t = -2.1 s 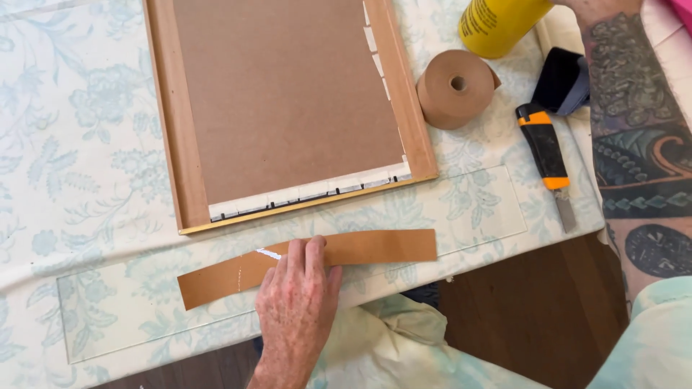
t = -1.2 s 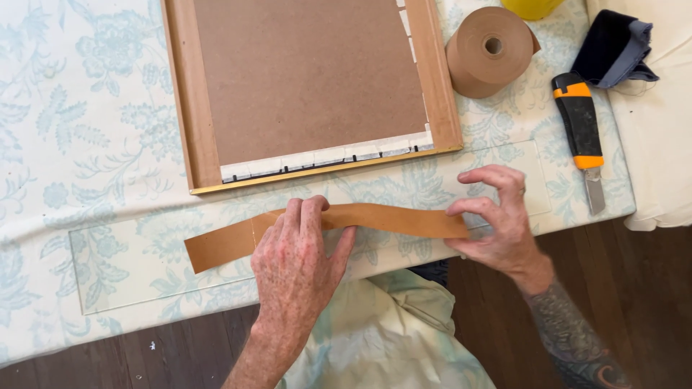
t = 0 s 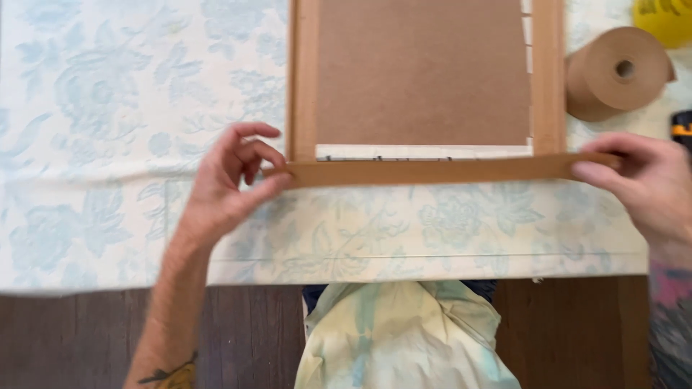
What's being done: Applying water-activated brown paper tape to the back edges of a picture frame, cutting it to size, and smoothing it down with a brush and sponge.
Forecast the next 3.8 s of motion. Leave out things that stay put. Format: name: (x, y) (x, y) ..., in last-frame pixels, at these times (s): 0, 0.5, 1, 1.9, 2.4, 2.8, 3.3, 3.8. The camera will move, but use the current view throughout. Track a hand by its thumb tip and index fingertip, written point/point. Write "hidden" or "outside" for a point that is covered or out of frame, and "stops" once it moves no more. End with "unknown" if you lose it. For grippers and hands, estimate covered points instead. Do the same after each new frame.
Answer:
brown paper tape strip: (446, 170) (411, 152) stops
left hand: (287, 179)/(277, 138) (289, 147)/(287, 110) (289, 152)/(287, 114) stops
right hand: (576, 165)/(584, 154) (547, 151)/(550, 149) (542, 157)/(546, 150) (543, 160)/(547, 152) (545, 165)/(548, 151) (546, 168)/(549, 149) (563, 151)/(589, 143) (562, 166)/(588, 156)

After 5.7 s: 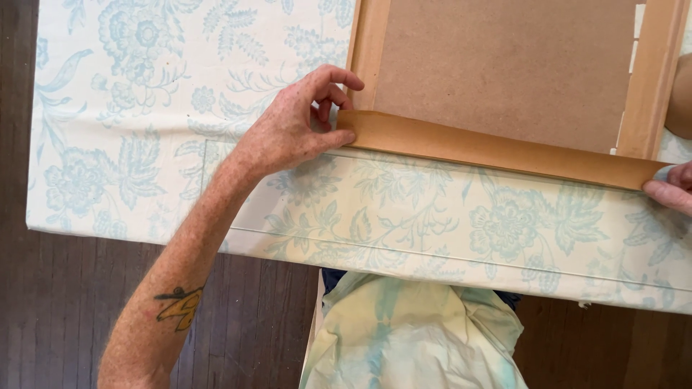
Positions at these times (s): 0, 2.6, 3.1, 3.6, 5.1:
left hand: (348, 136)/(358, 93) (338, 137)/(341, 128) (336, 134)/(341, 127) (334, 134)/(341, 127) (392, 146)/(404, 146)
right hand: (648, 185)/(685, 190) (650, 190)/(691, 183) (650, 189)/(689, 186) (650, 189)/(690, 184) (428, 194)/(429, 170)

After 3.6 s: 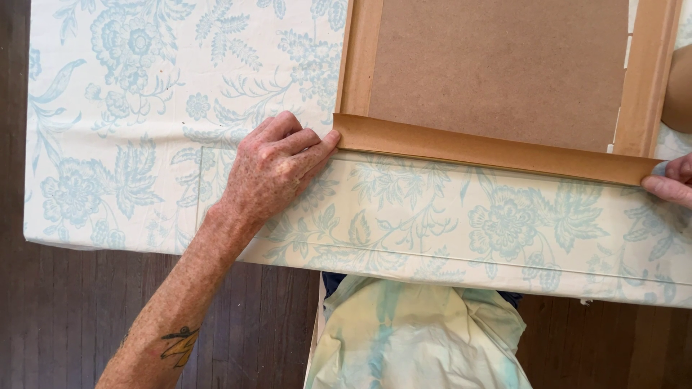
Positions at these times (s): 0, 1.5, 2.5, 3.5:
brown paper tape strip: (494, 152) (483, 150) (466, 157) (481, 149)
left hand: (330, 139)/(337, 132) (388, 150)/(400, 149) (354, 150)/(352, 140) (336, 41)/(311, 1)
right hand: (648, 184)/(688, 178) (426, 196)/(426, 173) (620, 227)/(648, 204) outside

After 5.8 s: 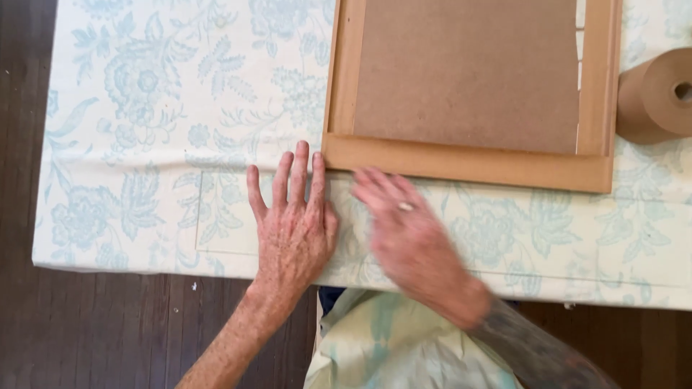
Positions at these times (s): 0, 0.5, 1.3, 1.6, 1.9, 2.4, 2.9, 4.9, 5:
brown paper tape strip: (467, 164) (466, 160) (449, 164) (448, 165) (449, 165) (451, 168) (450, 168) (459, 168) (459, 168)
black and orange utility knife: outside outside outside outside outside outside outside (535, 236) (478, 209)
left hand: (325, 201)/(319, 151) (318, 199)/(323, 155) (321, 204)/(323, 154) (336, 202)/(318, 146) (370, 188)/(330, 122) (384, 191)/(324, 125) (379, 188)/(331, 124) (323, 171)/(308, 134) (326, 171)/(308, 133)
right hand: (381, 216)/(360, 183) (362, 219)/(351, 167) (563, 233)/(607, 188) (598, 222)/(670, 180) (575, 209)/(641, 164) (556, 216)/(644, 162) (555, 215)/(642, 160) (538, 212)/(528, 217) (500, 200)/(519, 200)

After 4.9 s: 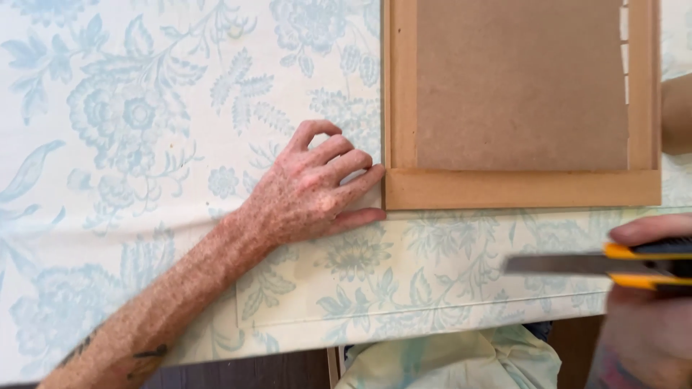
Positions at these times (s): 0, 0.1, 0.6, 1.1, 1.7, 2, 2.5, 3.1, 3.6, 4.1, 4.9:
black and orange utility knife: (643, 266) (611, 253) (416, 281) (410, 279) (405, 275) (406, 274) (410, 284) (412, 316) (567, 331) (689, 310) (686, 284)
left hand: (394, 210)/(376, 169) (391, 208)/(374, 167) (389, 203)/(372, 164) (387, 194)/(371, 163) (386, 187)/(365, 170) (383, 183)/(364, 164) (381, 183)/(361, 168) (379, 191)/(368, 160) (408, 165)/(417, 141) (642, 169)/(648, 132) (630, 170)/(670, 150)
right hand: (626, 234)/(621, 242) (621, 236)/(656, 240) (377, 261)/(399, 243) (373, 256)/(392, 236) (371, 252)/(383, 231) (369, 253)/(385, 233) (371, 267)/(387, 246) (370, 307)/(392, 281) (537, 321)/(569, 307) (678, 284)/outside (674, 255)/(681, 240)

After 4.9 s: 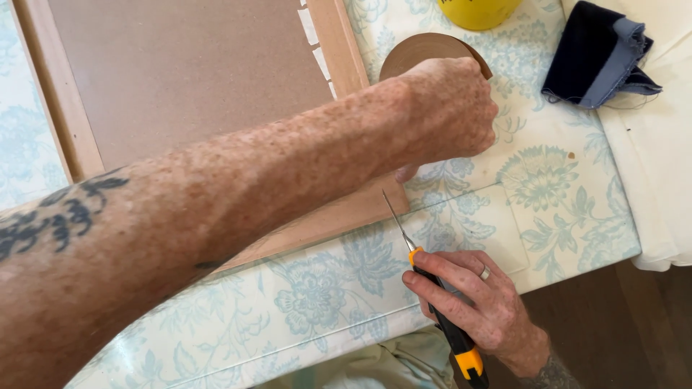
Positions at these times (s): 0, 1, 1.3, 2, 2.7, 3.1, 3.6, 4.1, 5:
black and orange utility knife: (446, 313) (441, 297) (440, 292) (442, 287) (436, 283) (438, 290) (443, 307) (450, 326) (647, 145)
left hand: (399, 182)/(454, 138) (437, 146)/(467, 141) (443, 143)/(465, 142) (447, 145)/(465, 139) (447, 142)/(463, 135) (444, 140)/(465, 136) (441, 135)/(465, 135) (438, 131)/(460, 134) (408, 141)/(384, 124)
right hand: (421, 285)/(407, 273) (423, 274)/(407, 257) (422, 271)/(406, 252) (413, 260)/(419, 243) (406, 259)/(413, 240) (410, 270)/(415, 249) (413, 286)/(421, 267) (421, 301)/(427, 285) (618, 167)/(648, 125)

